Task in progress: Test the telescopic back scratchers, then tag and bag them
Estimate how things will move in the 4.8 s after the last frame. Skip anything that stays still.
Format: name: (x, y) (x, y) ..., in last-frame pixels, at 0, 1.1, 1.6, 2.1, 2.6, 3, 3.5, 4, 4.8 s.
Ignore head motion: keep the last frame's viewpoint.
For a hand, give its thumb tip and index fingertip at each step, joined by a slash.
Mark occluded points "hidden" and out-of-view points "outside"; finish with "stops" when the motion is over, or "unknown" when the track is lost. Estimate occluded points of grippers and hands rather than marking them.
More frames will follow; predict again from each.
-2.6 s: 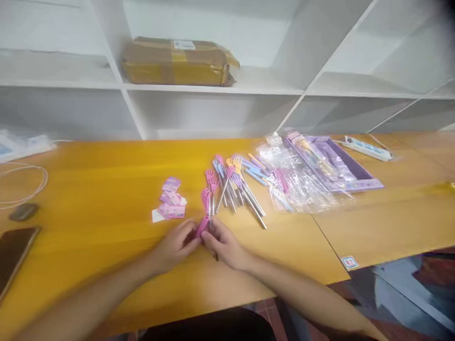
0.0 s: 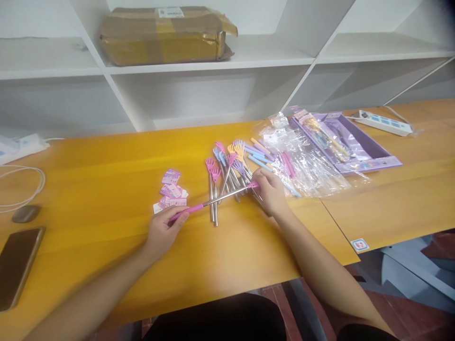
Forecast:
pink telescopic back scratcher: (233, 193) (223, 199) (223, 203) (221, 207) (219, 209) (218, 211) (218, 213) stops
pink handle grip: (187, 212) (182, 214) (183, 216) (184, 218) (184, 220) stops
left hand: (186, 212)/(189, 211) (186, 212)/(184, 212) (188, 215)/(186, 214) (189, 217)/(187, 216) (190, 219)/(188, 218) (190, 220)/(189, 220) stops
right hand: (253, 172)/(255, 186) (239, 181)/(243, 193) (241, 186)/(243, 197) (235, 192)/(237, 203) (232, 196)/(235, 206) (230, 197)/(234, 210) (229, 201)/(232, 212) stops

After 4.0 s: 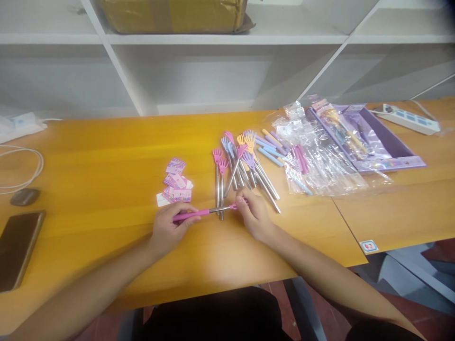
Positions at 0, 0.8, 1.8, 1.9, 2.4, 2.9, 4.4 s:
pink telescopic back scratcher: (225, 208) (224, 208) (210, 86) (218, 101) (216, 122) (241, 78) (205, 46)
pink handle grip: (191, 215) (191, 214) (110, 101) (122, 110) (169, 137) (112, 98) outside
left hand: (199, 214)/(196, 214) (198, 213)/(195, 212) (82, 110)/(104, 84) (102, 115)/(117, 85) (161, 141)/(170, 135) (72, 101)/(84, 97) outside
right hand: (237, 195)/(240, 209) (236, 195)/(238, 208) (270, 92)/(258, 89) (262, 90)/(253, 96) (250, 109)/(248, 118) (343, 58)/(337, 71) (415, 33)/(383, 38)

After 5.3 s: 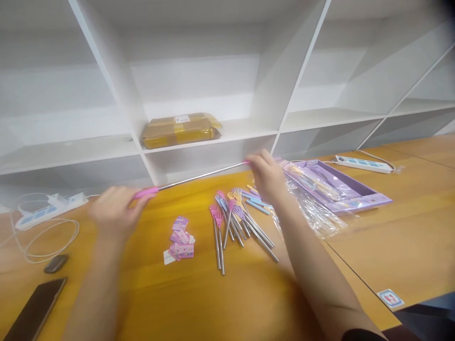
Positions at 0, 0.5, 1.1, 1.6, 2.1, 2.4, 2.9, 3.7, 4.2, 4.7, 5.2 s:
pink telescopic back scratcher: (204, 175) (197, 193) (195, 199) (195, 202) (196, 206) (199, 191) (201, 176) (202, 175) (204, 175) (202, 193) (195, 198)
pink handle grip: (145, 193) (174, 199) hidden hidden hidden (142, 204) (132, 198) (116, 188) (115, 189) (176, 201) (178, 199)
left hand: (150, 192)/(141, 197) (178, 201)/(174, 201) (181, 205)/(183, 203) (187, 206)/(183, 207) (189, 209)/(187, 213) (175, 198)/(172, 203) (124, 191)/(122, 192) (129, 187)/(119, 191) (127, 188)/(119, 192) (182, 198)/(179, 199) (182, 199)/(179, 199)
right hand: (252, 164)/(242, 164) (215, 191)/(206, 191) (207, 198)/(205, 200) (202, 202)/(205, 204) (202, 206)/(207, 209) (223, 189)/(222, 193) (273, 165)/(270, 170) (276, 165)/(272, 168) (278, 158)/(281, 165) (217, 184)/(220, 193) (203, 200)/(203, 200)

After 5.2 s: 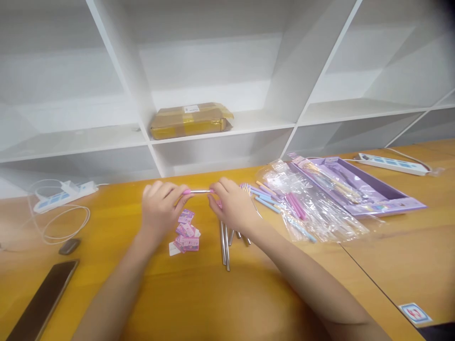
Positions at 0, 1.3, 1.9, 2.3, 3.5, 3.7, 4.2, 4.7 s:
pink telescopic back scratcher: (203, 191) (205, 167) (209, 163) (205, 164) (203, 174) (206, 181) (202, 198) (206, 190)
pink handle grip: (185, 192) (117, 179) (114, 178) (107, 179) (134, 189) (138, 197) (153, 210) (190, 198)
left hand: (189, 192)/(186, 192) (119, 177)/(117, 182) (120, 180)/(116, 183) (116, 183)/(109, 184) (159, 188)/(161, 192) (163, 193)/(169, 195) (187, 205)/(194, 201) (185, 208)/(191, 203)
right hand: (211, 194)/(211, 194) (288, 158)/(283, 162) (291, 155)/(293, 155) (290, 153)/(295, 152) (240, 166)/(237, 166) (242, 172)/(237, 171) (213, 197)/(208, 197) (229, 182)/(223, 180)

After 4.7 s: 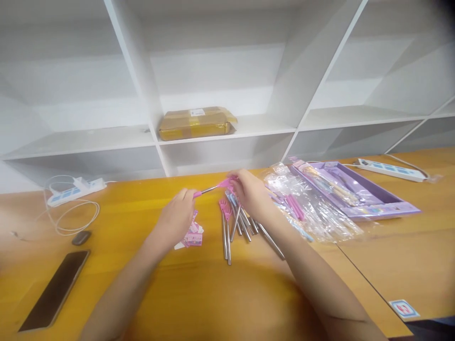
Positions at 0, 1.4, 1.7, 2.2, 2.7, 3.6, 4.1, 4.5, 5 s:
pink telescopic back scratcher: (212, 189) (218, 234) (217, 234) (217, 234) (217, 233) (215, 234) (219, 235) (239, 215) (214, 255)
pink handle grip: (196, 195) (208, 269) (208, 268) (208, 268) (208, 268) (209, 278) (210, 278) (225, 263) hidden
clear plastic sleeve bag: hidden hidden hidden (307, 213) (292, 212) (179, 251) (174, 248) (164, 261) (160, 236)
left hand: (192, 204)/(198, 200) (215, 270)/(213, 269) (215, 264)/(213, 266) (215, 265)/(213, 266) (215, 264)/(214, 266) (215, 278)/(220, 264) (214, 260)/(223, 268) (211, 254)/(218, 267) (194, 234)/(202, 238)
right hand: (233, 181)/(227, 180) (283, 195)/(279, 198) (293, 195)/(297, 195) (284, 202)/(297, 201) (288, 214)/(291, 212) (209, 273)/(202, 269) (218, 241)/(222, 233) (234, 230)/(228, 236) (222, 262)/(208, 248)

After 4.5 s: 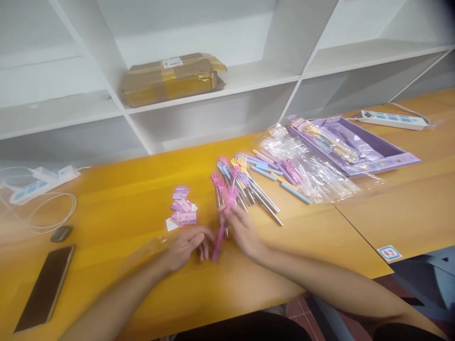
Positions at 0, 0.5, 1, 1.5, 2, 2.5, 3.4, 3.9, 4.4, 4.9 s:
pink telescopic back scratcher: (232, 189) (207, 236) (209, 220) (210, 218) (209, 219) (208, 222) (196, 212) (184, 221) (166, 213) (183, 216)
pink handle grip: (219, 242) hidden hidden hidden hidden hidden (215, 215) (211, 231) (192, 225) (201, 232)
clear plastic sleeve bag: (153, 250) (145, 225) (157, 213) (164, 212) (170, 209) (177, 207) (165, 206) (165, 214) (154, 208) (187, 221)
left hand: (204, 234)/(213, 244) (184, 216)/(193, 218) (179, 212)/(178, 217) (178, 211)/(179, 212) (193, 219)/(189, 215) (195, 221)/(196, 217) (183, 213)/(181, 210) (202, 229)/(203, 227) (187, 218)/(188, 217) (214, 253)/(217, 253)
right hand: (226, 207)/(221, 213) (216, 242)/(199, 229) (216, 222)/(222, 227) (217, 219)/(226, 227) (216, 220)/(223, 226) (216, 221)/(220, 227) (215, 214)/(224, 226) (208, 232)/(215, 232) (214, 234)/(209, 235) (211, 245)/(214, 245)

